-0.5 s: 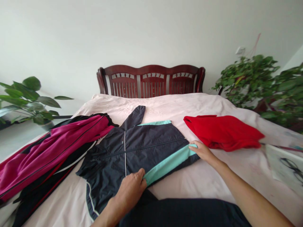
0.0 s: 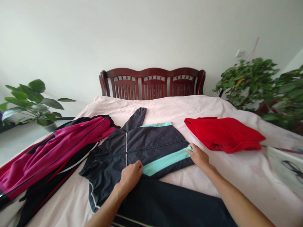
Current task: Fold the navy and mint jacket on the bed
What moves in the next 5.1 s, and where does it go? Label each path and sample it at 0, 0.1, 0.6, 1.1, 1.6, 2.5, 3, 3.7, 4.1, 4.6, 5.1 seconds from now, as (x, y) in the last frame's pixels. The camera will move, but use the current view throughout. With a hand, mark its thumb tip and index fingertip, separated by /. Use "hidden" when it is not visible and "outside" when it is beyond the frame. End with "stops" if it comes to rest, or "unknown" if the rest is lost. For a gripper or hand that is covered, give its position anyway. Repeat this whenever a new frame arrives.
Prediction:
navy and mint jacket: (144, 159) (144, 159) (143, 161) (143, 162) (142, 152) (142, 152) (143, 156) (141, 156) (143, 157) (144, 159) (146, 159)
left hand: (140, 167)/(141, 169) (141, 168)/(140, 168) (111, 225)/(122, 211) (100, 204)/(116, 191) (102, 181)/(112, 174) (105, 181)/(110, 171) (96, 197)/(109, 180) (106, 191)/(117, 184) (96, 202)/(113, 190) (114, 200)/(121, 181) (111, 198)/(126, 183)
right hand: (187, 149)/(188, 147) (188, 149)/(189, 146) outside/(219, 216) (231, 207)/(211, 200) (189, 153)/(178, 149) (187, 157)/(178, 157) (202, 162)/(192, 154) (193, 152)/(194, 148) (194, 151)/(198, 149) (187, 151)/(188, 141) (185, 168)/(177, 156)

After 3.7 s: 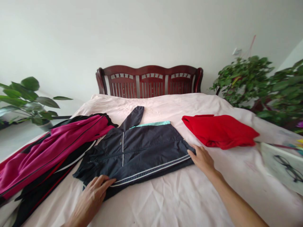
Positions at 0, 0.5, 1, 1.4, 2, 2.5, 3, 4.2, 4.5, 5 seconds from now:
navy and mint jacket: (140, 153) (142, 154) (142, 156) (144, 156) (144, 157) (144, 159) (144, 159) (143, 155) (144, 155) (145, 153)
left hand: (105, 187)/(115, 180) (94, 198)/(111, 186) (112, 196)/(119, 177) (110, 194)/(124, 179) unknown
right hand: (190, 149)/(192, 145) (191, 148)/(195, 145) (184, 147)/(185, 137) (182, 164)/(175, 153) unknown

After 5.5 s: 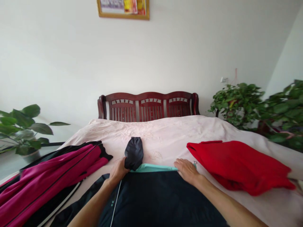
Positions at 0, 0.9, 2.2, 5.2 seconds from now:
navy and mint jacket: (144, 197) outside outside outside
left hand: (128, 169)/(128, 158) (124, 195)/(129, 181) (100, 200)/(100, 205) (100, 196)/(99, 194)
right hand: (180, 169)/(176, 169) (180, 191)/(176, 182) (171, 191)/(160, 187) (206, 185)/(206, 188)

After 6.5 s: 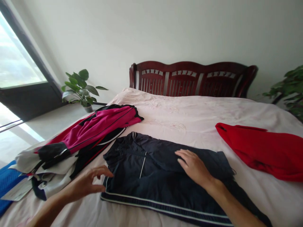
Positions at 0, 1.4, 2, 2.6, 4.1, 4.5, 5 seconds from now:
left hand: (107, 185)/(113, 177) (146, 187)/(153, 173) (140, 163)/(144, 160) (137, 138)/(138, 139) (132, 180)/(141, 168) (160, 174)/(166, 160) (166, 175)/(170, 161)
right hand: (180, 160)/(175, 154) (181, 174)/(180, 159) (203, 168)/(202, 160) (204, 164)/(205, 155) (226, 161)/(230, 159) (224, 165)/(231, 169) (227, 168)/(221, 168)

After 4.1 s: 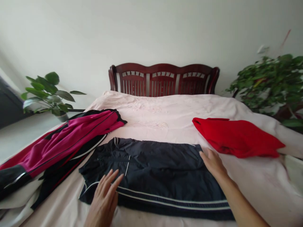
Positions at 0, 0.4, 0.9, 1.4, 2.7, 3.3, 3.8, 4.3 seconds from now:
navy and mint jacket: (151, 175) (152, 176) (149, 176) (140, 177) (130, 173) (132, 175) (155, 176) (149, 176)
left hand: (114, 192)/(122, 176) (145, 177)/(149, 161) (150, 176)/(153, 161) (157, 177)/(158, 162) (143, 154)/(142, 143) (142, 159)/(142, 147) (161, 156)/(157, 146) (153, 152)/(156, 148)
right hand: (201, 151)/(204, 148) (200, 155)/(206, 157) (202, 157)/(198, 158) (183, 135)/(177, 140) (131, 219)/(126, 187) (163, 159)/(164, 154) unknown

